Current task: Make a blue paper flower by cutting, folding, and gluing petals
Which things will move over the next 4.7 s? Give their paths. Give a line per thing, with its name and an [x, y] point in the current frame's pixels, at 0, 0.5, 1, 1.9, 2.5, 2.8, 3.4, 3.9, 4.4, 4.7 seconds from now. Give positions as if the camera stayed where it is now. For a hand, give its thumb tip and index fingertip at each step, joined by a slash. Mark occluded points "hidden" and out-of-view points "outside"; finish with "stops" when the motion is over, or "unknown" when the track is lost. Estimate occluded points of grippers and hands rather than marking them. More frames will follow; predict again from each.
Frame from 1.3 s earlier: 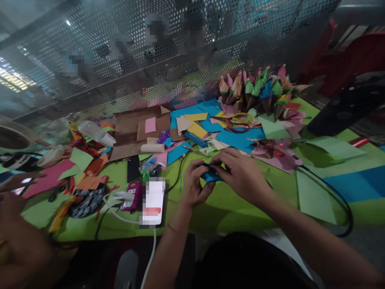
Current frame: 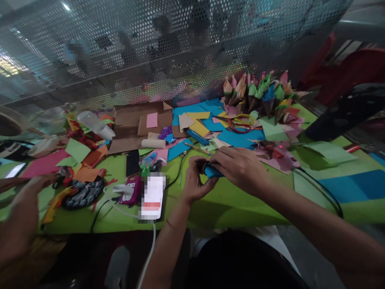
blue folded paper flower: [211, 170] [211, 170] [211, 172] [211, 167] [210, 170] [201, 164] [199, 161] stops
left hand: [217, 178]/[207, 162] [219, 177]/[207, 162] [220, 178]/[207, 163] [215, 174]/[205, 162] [210, 176]/[204, 162] [196, 165]/[198, 160] [193, 157]/[197, 157] stops
right hand: [212, 162]/[212, 165] [214, 162]/[212, 167] [212, 162]/[208, 164] [211, 153]/[211, 155] [209, 162]/[209, 163] [209, 151]/[209, 154] [212, 158]/[205, 159] [213, 160]/[206, 163] stops

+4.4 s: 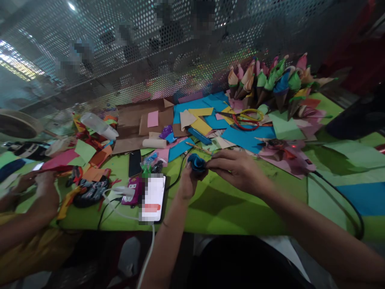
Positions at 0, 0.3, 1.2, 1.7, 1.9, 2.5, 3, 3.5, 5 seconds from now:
blue folded paper flower: [197, 165] [198, 165] [201, 168] [202, 169] [202, 171] [205, 174] [207, 176] [208, 176] [204, 172]
left hand: [191, 159]/[196, 160] [192, 159]/[196, 160] [197, 170]/[197, 164] [196, 173]/[199, 164] [197, 175]/[199, 165] [206, 182]/[200, 166] [208, 184]/[202, 168] [210, 184]/[204, 167] [202, 178]/[200, 166]
right hand: [213, 166]/[203, 168] [215, 165]/[205, 169] [207, 166]/[212, 168] [210, 169]/[211, 168] [211, 167]/[212, 168] [211, 170]/[214, 171] [214, 168]/[213, 170] [215, 171]/[209, 169] [213, 167]/[212, 171]

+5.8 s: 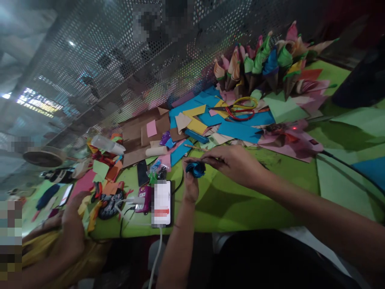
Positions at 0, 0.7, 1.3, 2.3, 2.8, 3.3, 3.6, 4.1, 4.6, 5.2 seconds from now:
blue folded paper flower: [196, 169] [203, 158] [195, 160] [198, 159] [199, 159] [206, 161] [197, 157] [205, 161] [196, 164] [199, 168]
left hand: [189, 172]/[194, 164] [201, 164]/[200, 160] [190, 162]/[199, 158] [195, 162]/[199, 158] [195, 160]/[199, 155] [205, 165]/[207, 160] [199, 163]/[201, 153] [206, 166]/[197, 153] [205, 166]/[201, 161] [204, 167]/[200, 164]
right hand: [205, 160]/[204, 165] [205, 156]/[205, 154] [209, 156]/[208, 157] [211, 161]/[208, 164] [212, 161]/[210, 163] [207, 156]/[206, 156] [206, 155]/[208, 152] [203, 167]/[199, 159] [205, 178]/[194, 173] [206, 174]/[195, 166]

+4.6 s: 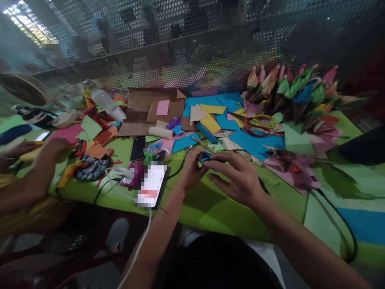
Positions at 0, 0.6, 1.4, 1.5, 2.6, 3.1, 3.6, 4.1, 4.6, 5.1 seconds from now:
blue folded paper flower: [205, 158] [205, 162] [210, 158] [210, 151] [213, 140] [218, 142] [219, 146] [220, 149] [226, 155] [226, 157]
pink hot glue gun: [295, 167] [295, 167] [295, 167] [295, 167] [295, 167] [296, 162] [317, 154] [303, 158] [265, 163] [261, 164]
left hand: [209, 163]/[208, 157] [210, 163]/[207, 159] [217, 158]/[211, 153] [218, 154]/[212, 149] [219, 143]/[212, 140] [222, 147]/[215, 142] unknown
right hand: [212, 173]/[205, 165] [219, 170]/[209, 159] [277, 104]/[254, 96] [308, 79]/[272, 77] [300, 42]/[293, 47] [301, 163]/[309, 161] [311, 162]/[321, 160] [281, 171]/[284, 162] [254, 171]/[256, 168] [253, 175]/[255, 170]

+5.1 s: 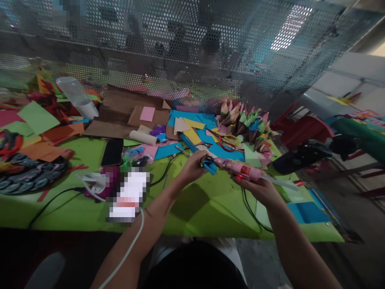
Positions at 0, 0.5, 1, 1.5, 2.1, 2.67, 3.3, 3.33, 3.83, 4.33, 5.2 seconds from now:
pink hot glue gun: [241, 169] [235, 175] [234, 175] [236, 174] [238, 175] [241, 174] [238, 174] [238, 174] [241, 170] [243, 173] [263, 164]
right hand: [232, 179]/[232, 176] [226, 181]/[231, 181] [228, 179]/[228, 177] [227, 180]/[233, 179] [231, 179]/[234, 178] [231, 181]/[235, 179] [231, 180]/[236, 181] [231, 180]/[236, 181] [231, 178]/[239, 181] [234, 179]/[239, 182] [244, 171]/[244, 171]

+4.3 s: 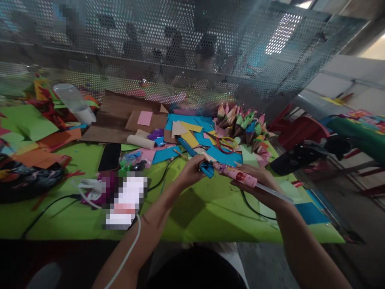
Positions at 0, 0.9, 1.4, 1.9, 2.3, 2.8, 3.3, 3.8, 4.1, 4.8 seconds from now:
blue folded paper flower: [206, 169] [206, 167] [204, 165] [207, 168] [209, 169] [211, 170] [210, 171] [211, 174] stops
pink hot glue gun: [239, 176] [259, 166] [260, 160] [259, 174] stops
right hand: [231, 182]/[237, 185] [241, 174]/[242, 173] [250, 166]/[257, 170] [249, 167]/[252, 170] [219, 168]/[219, 170] [217, 167]/[217, 169] stops

